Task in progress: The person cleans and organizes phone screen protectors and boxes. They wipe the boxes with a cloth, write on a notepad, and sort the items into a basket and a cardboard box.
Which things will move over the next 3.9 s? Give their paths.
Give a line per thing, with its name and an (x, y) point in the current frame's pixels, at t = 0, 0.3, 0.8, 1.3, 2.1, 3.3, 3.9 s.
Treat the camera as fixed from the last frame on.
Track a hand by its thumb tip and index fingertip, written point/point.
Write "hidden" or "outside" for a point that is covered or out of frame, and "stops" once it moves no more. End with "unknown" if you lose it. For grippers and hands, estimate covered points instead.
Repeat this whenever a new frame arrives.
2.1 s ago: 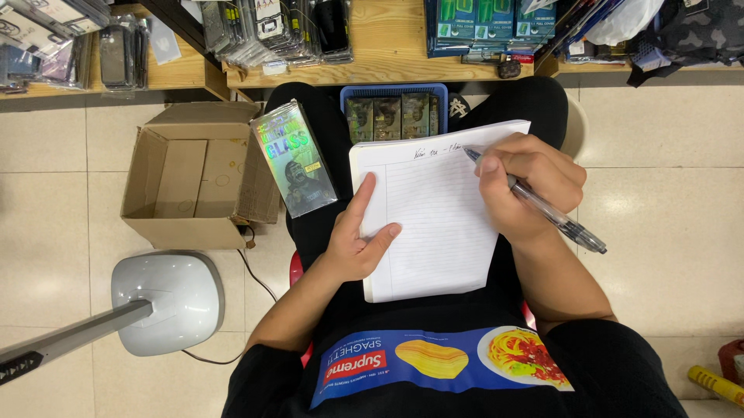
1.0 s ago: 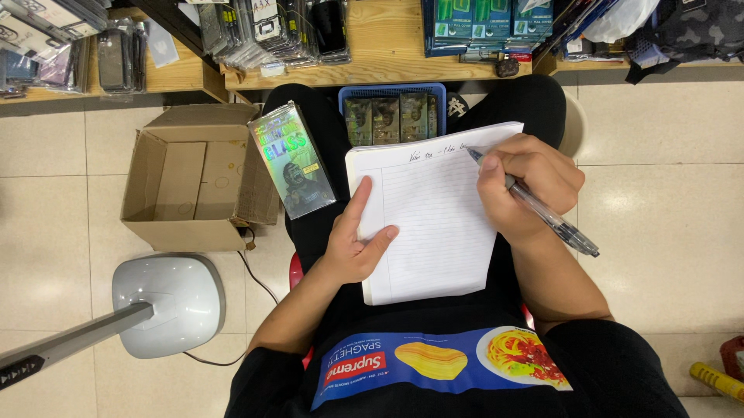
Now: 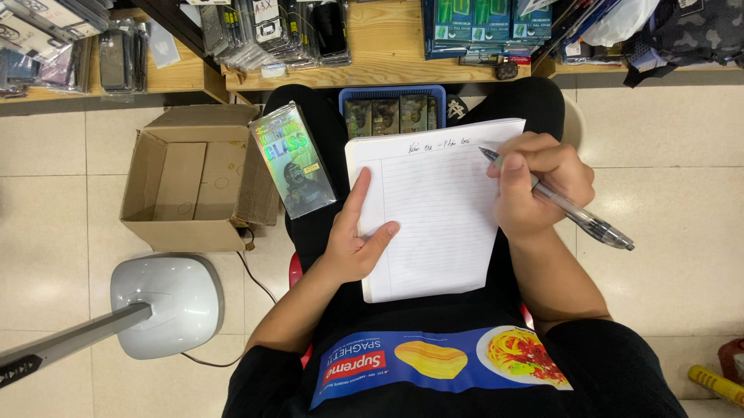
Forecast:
white lined notepad: (425, 211) (438, 208) (438, 217) stops
clear pen with black grip: (556, 197) (486, 206) (479, 211) (471, 215) (472, 218) (487, 215) (488, 212)
left hand: (395, 231)/(365, 178) (404, 225)/(377, 171) (413, 234)/(389, 179) stops
right hand: (509, 158)/(509, 181) (432, 174)/(445, 183) (427, 177)/(431, 188) (424, 180)/(427, 189) (427, 180)/(432, 193) (437, 177)/(442, 192) (438, 174)/(444, 190)

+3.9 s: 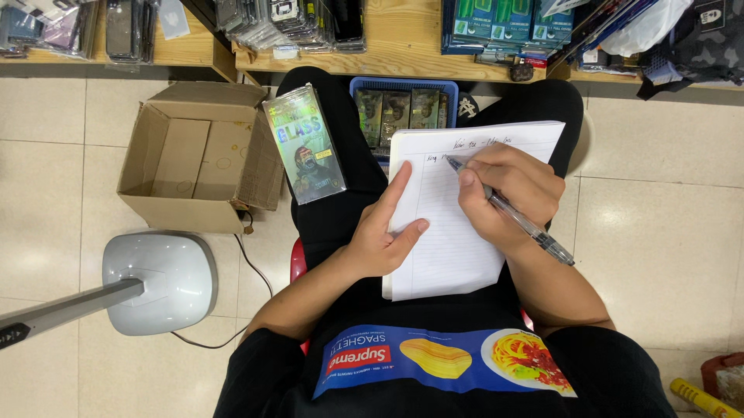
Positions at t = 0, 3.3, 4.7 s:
clear pen with black grip: (510, 210) (525, 215) (537, 207)
right hand: (463, 167)/(466, 184) (480, 165)/(485, 193) (488, 166)/(491, 183)

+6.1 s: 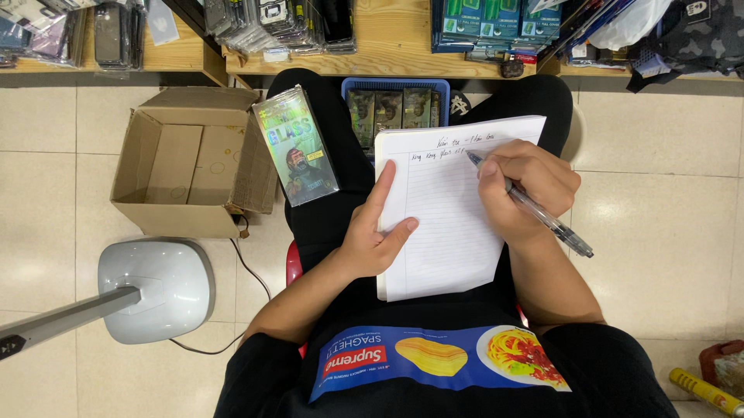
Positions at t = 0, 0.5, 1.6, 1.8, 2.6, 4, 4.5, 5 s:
white lined notepad: (445, 209) hidden hidden hidden (445, 208) (444, 207) (443, 208) (431, 190)
clear pen with black grip: (530, 203) (528, 204) (550, 200) (548, 198) (544, 201) (551, 199) (549, 199) (522, 193)
right hand: (483, 157)/(489, 185) (485, 155)/(491, 185) (506, 152)/(510, 182) (506, 150)/(511, 179) (504, 152)/(509, 182) (512, 148)/(517, 181) (516, 149)/(518, 180) (524, 142)/(528, 108)

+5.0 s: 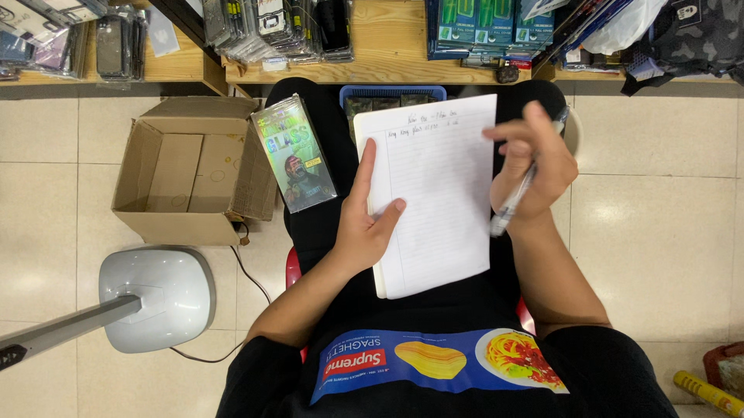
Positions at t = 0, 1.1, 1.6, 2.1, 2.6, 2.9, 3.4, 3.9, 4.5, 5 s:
white lined notepad: (428, 195) (454, 52) (477, 32) stops
clear pen with black grip: (515, 197) (515, 44) (510, 48) (506, 51) (464, 20) stops
holographic screen protector box: (294, 153) (303, 148) (296, 172) (294, 190) (293, 188) (297, 185) (161, 190) (181, 192) (211, 213) (210, 206)
left hand: (400, 207)/(368, 150) (315, 144)/(294, 109) (260, 145)/(228, 124) (273, 163)/(247, 150) (274, 163)/(256, 153) (273, 166)/(273, 171) (139, 201)/(149, 209) (147, 188)/(149, 192) (188, 211)/(187, 215) (218, 205)/(187, 212)
right hand: (516, 147)/(519, 115) (482, 63)/(493, 57) (494, 49)/(507, 47) (505, 44)/(515, 42) (481, 24)/(477, 12) (485, 31)/(475, 7) (495, 59)/(490, 49) (430, 126)/(427, 123) (431, 130)/(429, 127) (429, 134)/(426, 130)

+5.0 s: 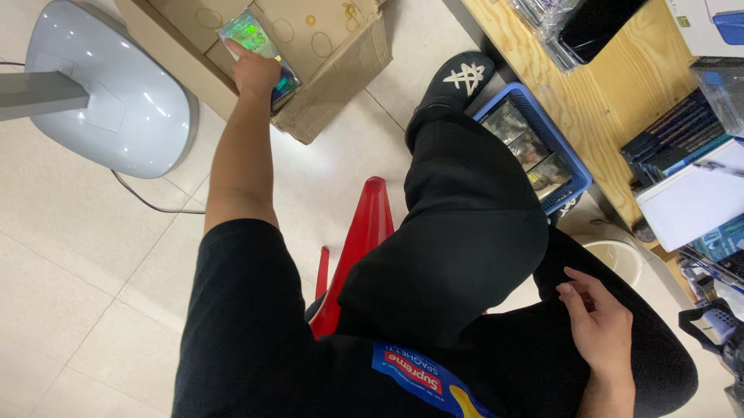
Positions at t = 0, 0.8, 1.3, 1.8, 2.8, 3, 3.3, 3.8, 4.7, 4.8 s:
holographic screen protector box: (259, 58) outside (340, 5) stops
screen protector box labeled 12 Pro Max: (546, 178) (546, 178) (546, 178) (538, 187) (681, 387) outside outside outside outside outside
left hand: (269, 67)/(222, 40) (350, 40)/(349, 20) (491, 269)/(499, 238) (533, 303)/(544, 277) (602, 370)/(733, 377) (711, 374)/outside outside outside outside outside
right hand: (567, 292)/(566, 276) (562, 301)/(560, 283) (572, 197)/(578, 198) (532, 189)/(544, 196) (723, 386)/outside outside outside outside (687, 392)/outside (743, 391)/outside

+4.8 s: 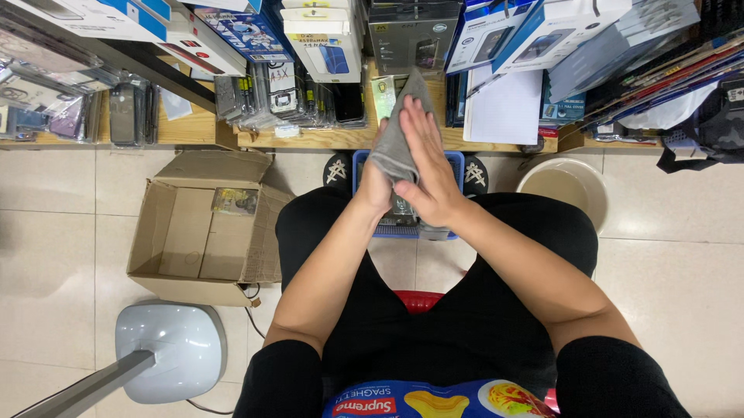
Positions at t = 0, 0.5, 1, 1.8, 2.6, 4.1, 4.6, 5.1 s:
screen protector box labeled 12 Pro Max: (389, 134) (425, 164) (361, 123) (437, 163) (436, 183) (417, 155) (385, 132) (437, 175)
gray cleaning cloth: (399, 134) (461, 106) (452, 109) (490, 111) (468, 136) (480, 122) (392, 161) (467, 102)
left hand: (389, 130)/(408, 107) (434, 136)/(423, 100) (339, 102)/(366, 92) (443, 186)/(443, 120) (443, 209)/(445, 149) (399, 150)/(411, 120) (350, 127)/(391, 108) (440, 167)/(446, 138)
right hand: (401, 193)/(403, 117) (480, 97)/(457, 81) (453, 141)/(441, 138) (518, 131)/(480, 103) (493, 160)/(448, 133) (498, 134)/(472, 120) (378, 221)/(359, 177) (492, 103)/(469, 77)

